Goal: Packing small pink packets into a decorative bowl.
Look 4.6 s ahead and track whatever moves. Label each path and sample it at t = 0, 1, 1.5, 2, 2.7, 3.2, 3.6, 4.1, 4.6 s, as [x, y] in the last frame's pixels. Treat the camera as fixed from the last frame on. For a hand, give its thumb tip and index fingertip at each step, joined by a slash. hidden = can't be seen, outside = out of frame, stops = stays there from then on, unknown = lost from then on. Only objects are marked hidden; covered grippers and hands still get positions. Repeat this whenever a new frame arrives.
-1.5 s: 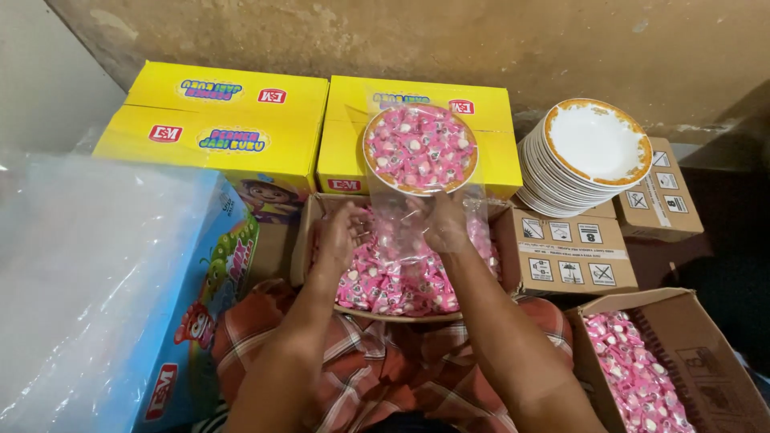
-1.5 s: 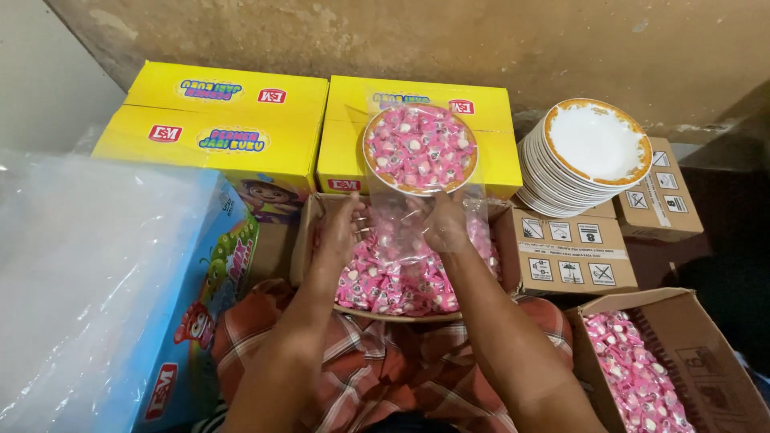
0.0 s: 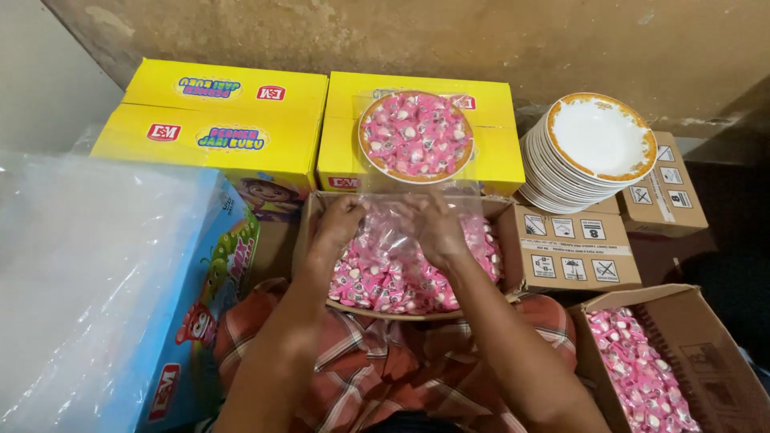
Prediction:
gold-rimmed bowl of pink packets: [416, 136] [416, 136] [416, 136] [416, 136] [416, 151] [418, 145] [423, 67] [409, 152] [406, 152]
clear plastic bag: [411, 178] [413, 194] [414, 198] [414, 192] [413, 170] [415, 159] [420, 74] [407, 160] [407, 163]
left hand: [362, 208]/[363, 207] [351, 211]/[356, 212] [352, 207]/[355, 208] [363, 183]/[364, 205] [371, 167]/[367, 171] [376, 177]/[364, 165] [366, 122]/[357, 95] [362, 179]/[358, 173] [378, 182]/[375, 191]
right hand: [415, 197]/[425, 181] [473, 215]/[475, 218] [479, 207]/[482, 212] [463, 203]/[459, 207] [454, 168]/[452, 181] [456, 177]/[462, 171] [474, 124]/[480, 101] [447, 178]/[455, 171] [456, 187]/[479, 169]

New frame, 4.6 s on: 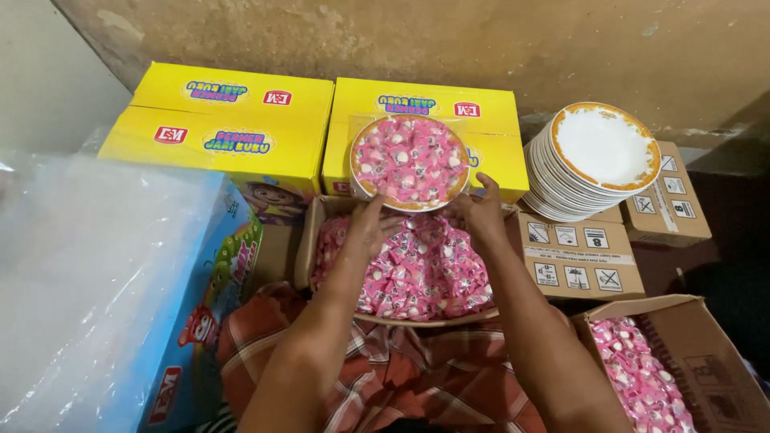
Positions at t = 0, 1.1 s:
gold-rimmed bowl of pink packets: [410, 161] [394, 160]
clear plastic bag: [410, 171] [394, 170]
left hand: [382, 190]/[378, 198] [378, 199]/[356, 190]
right hand: [460, 195]/[482, 177] [426, 196]/[456, 174]

